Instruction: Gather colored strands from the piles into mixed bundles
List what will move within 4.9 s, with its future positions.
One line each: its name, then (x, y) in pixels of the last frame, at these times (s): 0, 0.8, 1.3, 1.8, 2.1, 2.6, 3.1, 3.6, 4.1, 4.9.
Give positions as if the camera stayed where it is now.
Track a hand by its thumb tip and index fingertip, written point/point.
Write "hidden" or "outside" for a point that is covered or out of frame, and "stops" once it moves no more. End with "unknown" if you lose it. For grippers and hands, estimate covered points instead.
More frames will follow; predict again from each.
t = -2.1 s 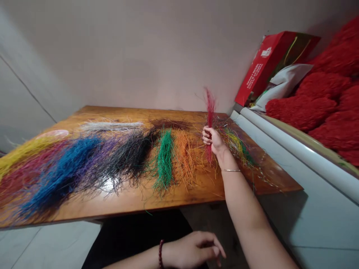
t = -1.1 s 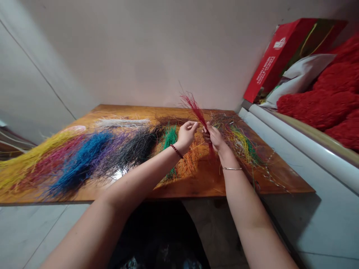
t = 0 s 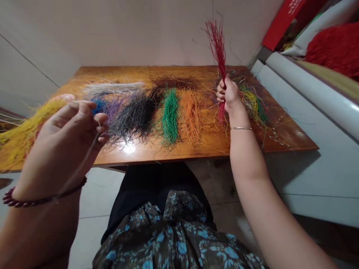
bundle of red strands: (223, 72) (225, 77) (224, 78) (224, 78) (224, 76) (223, 77) (222, 77) (222, 78) stops
left hand: (101, 111)/(101, 106) (170, 165)/(172, 165) (174, 171)/(179, 171) (174, 169)/(179, 169) (176, 173)/(181, 171) (176, 174)/(181, 171) (182, 178)/(186, 177) (179, 173)/(180, 173) (172, 166)/(173, 165) (120, 105)/(119, 108)

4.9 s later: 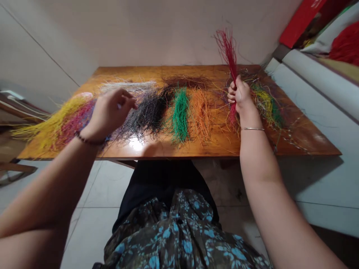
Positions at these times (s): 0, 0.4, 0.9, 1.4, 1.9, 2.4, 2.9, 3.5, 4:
bundle of red strands: (233, 78) (229, 77) (218, 80) (214, 80) (215, 82) (204, 78) (198, 82) (194, 78) (220, 86)
left hand: (136, 102)/(134, 104) (160, 85)/(156, 89) (226, 90)/(220, 88) (218, 86)/(216, 85) (218, 94)/(215, 94) (226, 90)/(231, 81) (222, 90)/(221, 90) (225, 75)/(225, 76) (210, 33)/(206, 43)
right hand: (236, 68)/(234, 86) (233, 69)/(231, 88) (224, 77)/(218, 93) (222, 80)/(216, 94) (221, 80)/(219, 95) (215, 91)/(213, 96) (214, 96)/(213, 101) (215, 88)/(212, 98) (224, 77)/(223, 93)

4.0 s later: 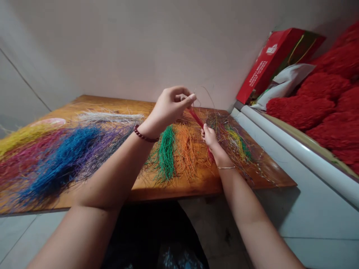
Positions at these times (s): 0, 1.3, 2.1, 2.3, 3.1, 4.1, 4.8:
bundle of red strands: (202, 127) (213, 128) stops
single dark brown strand: (209, 96) (200, 69) (156, 91) (157, 93) hidden hidden (142, 95)
single yellow strand: hidden (150, 62) (98, 95) (101, 96) (100, 99) hidden hidden
left hand: (196, 98)/(192, 103) (166, 79)/(164, 85) (143, 92)/(139, 92) (145, 93)/(142, 94) (146, 101)/(139, 100) (149, 100)/(143, 98) (139, 97)/(129, 94)
right hand: (204, 120)/(204, 132) (216, 125)/(212, 131) (218, 127)/(214, 132) stops

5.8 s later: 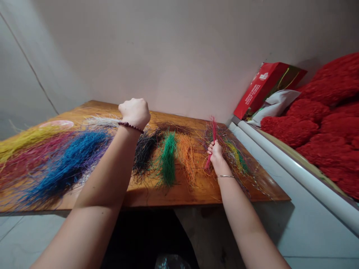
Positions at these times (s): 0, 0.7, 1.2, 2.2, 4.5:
single dark brown strand: hidden (150, 108) (157, 114) (168, 125) hidden
left hand: (151, 116)/(144, 111) (148, 108)/(138, 106) (156, 112)/(145, 110) (165, 129)/(161, 126) (56, 122)/(49, 121)

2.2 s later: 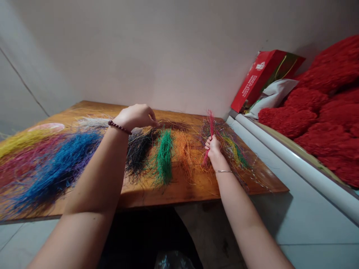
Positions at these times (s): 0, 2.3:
left hand: (158, 127)/(154, 124) (43, 125)/(36, 124)

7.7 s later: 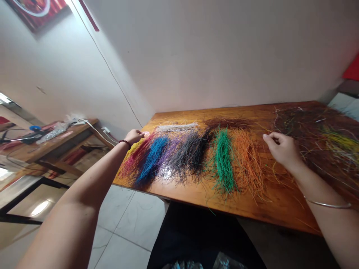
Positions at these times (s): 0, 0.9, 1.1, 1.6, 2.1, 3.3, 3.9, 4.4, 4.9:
left hand: (146, 135)/(144, 138) (148, 136)/(145, 135) (146, 130)/(144, 129) (190, 135)/(189, 135) (252, 161)/(243, 163) (174, 146)/(168, 151) (151, 134)/(147, 138) (227, 154)/(223, 153) (225, 145)/(216, 149)

